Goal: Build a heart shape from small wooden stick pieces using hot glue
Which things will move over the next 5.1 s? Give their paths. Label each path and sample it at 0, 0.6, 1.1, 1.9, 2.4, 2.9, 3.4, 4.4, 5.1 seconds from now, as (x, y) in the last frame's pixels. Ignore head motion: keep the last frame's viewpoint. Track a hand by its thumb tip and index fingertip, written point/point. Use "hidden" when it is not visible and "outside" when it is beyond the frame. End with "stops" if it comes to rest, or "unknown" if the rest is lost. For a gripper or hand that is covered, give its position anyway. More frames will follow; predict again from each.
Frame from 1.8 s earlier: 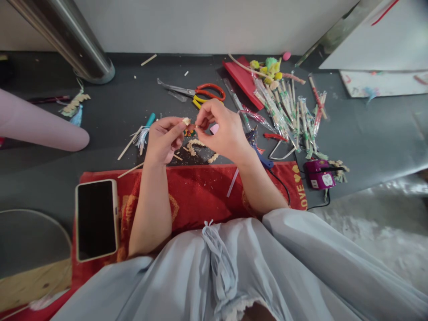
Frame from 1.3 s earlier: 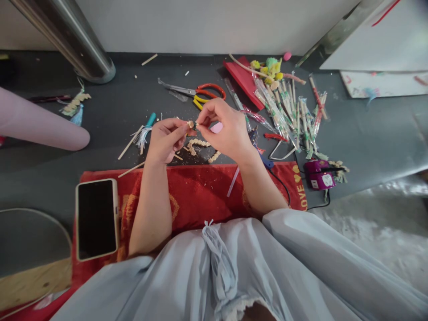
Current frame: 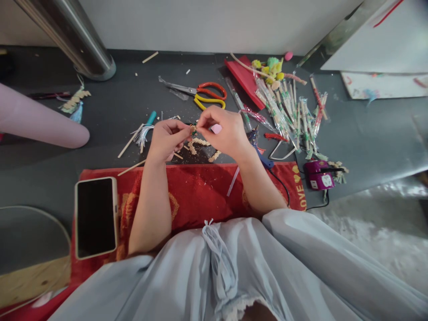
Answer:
small cluster of wooden stick pieces: (194, 128) (197, 131) (197, 132) (196, 132) (196, 132) (199, 137) (203, 134) (205, 130) (197, 130)
left hand: (196, 128)/(188, 132) (200, 131)/(192, 134) (200, 132)/(191, 136) (196, 134)/(192, 135) (195, 134)/(191, 135) (201, 139)/(193, 141) (207, 137)/(197, 140) unknown
right hand: (199, 128)/(199, 128) (195, 133)/(205, 125) (195, 135)/(206, 126) (194, 136)/(207, 127) (193, 136)/(207, 127) (195, 140)/(194, 132) (196, 138)/(200, 134) (201, 135)/(204, 131) (196, 132)/(195, 131)

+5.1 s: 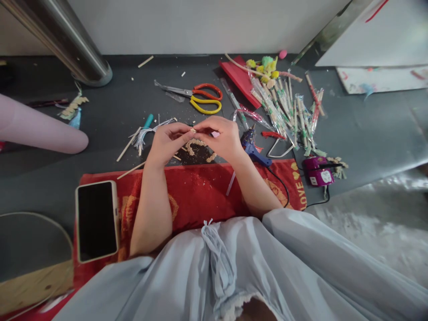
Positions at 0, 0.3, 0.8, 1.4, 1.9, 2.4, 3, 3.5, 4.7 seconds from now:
small cluster of wooden stick pieces: (193, 131) (194, 131) (189, 126) (181, 122) (189, 130) (196, 136) (198, 134) (212, 124) (204, 127)
left hand: (200, 133)/(195, 134) (200, 135)/(194, 136) (191, 126)/(189, 129) (181, 119)/(182, 126) (194, 128)/(191, 137) (202, 138)/(197, 147) (201, 137)/(193, 141) unknown
right hand: (192, 134)/(192, 132) (195, 131)/(193, 136) (217, 123)/(215, 126) (213, 124)/(222, 133) (206, 129)/(202, 122) (196, 139)/(190, 142) (196, 134)/(195, 136) (212, 126)/(211, 128) (202, 131)/(201, 128)

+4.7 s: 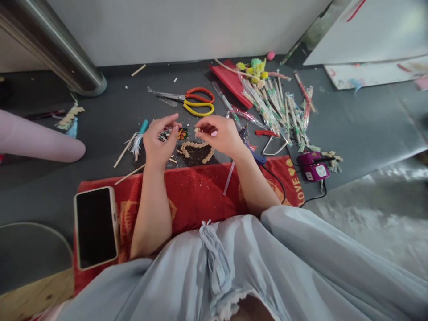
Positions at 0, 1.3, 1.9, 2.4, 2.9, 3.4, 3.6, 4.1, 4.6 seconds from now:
left hand: (180, 128)/(178, 116) (190, 134)/(189, 134) (190, 133)/(188, 134) (190, 131)/(188, 132) (189, 134)/(188, 133) (192, 134)/(189, 134) (192, 134)/(190, 134) (189, 131)/(189, 131) (188, 132)/(189, 132)
right hand: (196, 134)/(195, 131) (188, 134)/(189, 135) (189, 134)/(189, 135) (187, 134)/(186, 132) (187, 134)/(186, 133) (188, 135)/(188, 135) (188, 134)/(188, 135) (189, 133)/(187, 132) (188, 133)/(187, 130)

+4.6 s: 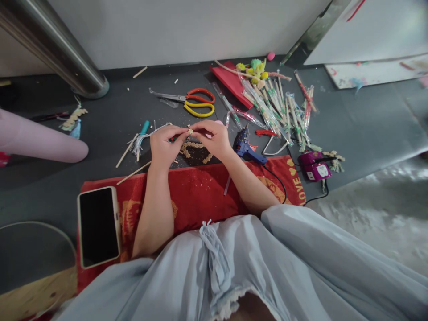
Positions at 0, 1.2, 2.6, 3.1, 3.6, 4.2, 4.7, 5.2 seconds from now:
small cluster of wooden stick pieces: (191, 131) (189, 127) (194, 136) (192, 133) (166, 117) (171, 119) (186, 133) (190, 134)
left hand: (189, 132)/(190, 132) (188, 127)/(189, 130) (196, 137)/(194, 138) (193, 134)/(192, 133) (164, 109)/(166, 118) (172, 114)/(172, 120) (193, 135)/(184, 138) (191, 133)/(186, 137)
right hand: (189, 133)/(188, 131) (192, 131)/(189, 127) (194, 132)/(195, 137) (212, 121)/(209, 126) (209, 128)/(209, 132) (208, 128)/(209, 133) (189, 139)/(182, 133) (189, 137)/(187, 133)

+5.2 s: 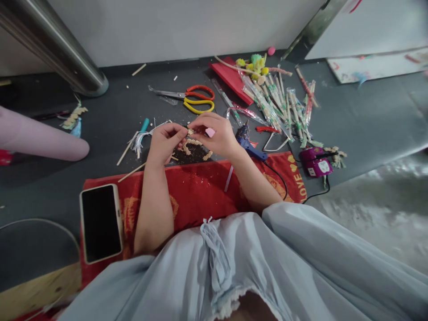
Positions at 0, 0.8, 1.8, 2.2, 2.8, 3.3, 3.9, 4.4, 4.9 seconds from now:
small cluster of wooden stick pieces: (190, 131) (191, 133) (210, 137) (218, 153) (209, 172) (209, 169) (199, 159) (193, 155) (192, 156)
left hand: (190, 129)/(186, 134) (194, 129)/(187, 133) (178, 121)/(171, 125) (154, 121)/(151, 116) (159, 119)/(160, 113) (158, 122)/(160, 118) (176, 153)/(183, 147) (181, 159)/(183, 158) (181, 158)/(184, 157)
right hand: (189, 134)/(187, 130) (189, 134)/(189, 134) (212, 140)/(209, 139) (222, 157)/(219, 156) (214, 173)/(210, 173) (215, 171)/(211, 171) (204, 159)/(200, 161) (194, 156)/(193, 156) (197, 157)/(196, 156)

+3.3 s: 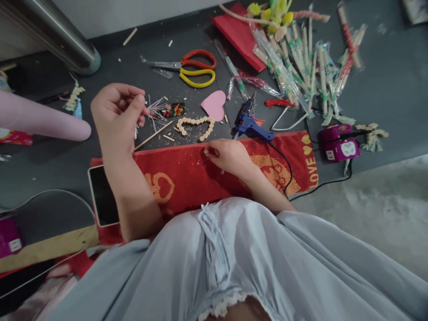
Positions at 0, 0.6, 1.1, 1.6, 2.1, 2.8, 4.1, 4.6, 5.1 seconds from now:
small cluster of wooden stick pieces: (206, 151) (195, 140) (189, 136) stops
left hand: (143, 99)/(142, 94) (170, 133)/(177, 127) (176, 140)/(179, 139) (176, 139)/(180, 138) (175, 130)/(178, 122) (180, 133)/(181, 122) (175, 136)/(177, 129) (175, 136)/(179, 130) (175, 138)/(182, 134)
right hand: (211, 153)/(208, 153) (198, 140)/(195, 142) (189, 137)/(190, 137) (191, 137)/(191, 137) (220, 125)/(213, 125) (220, 131)/(213, 119) (223, 130)/(215, 124) (223, 130)/(214, 124) (223, 130)/(214, 128)

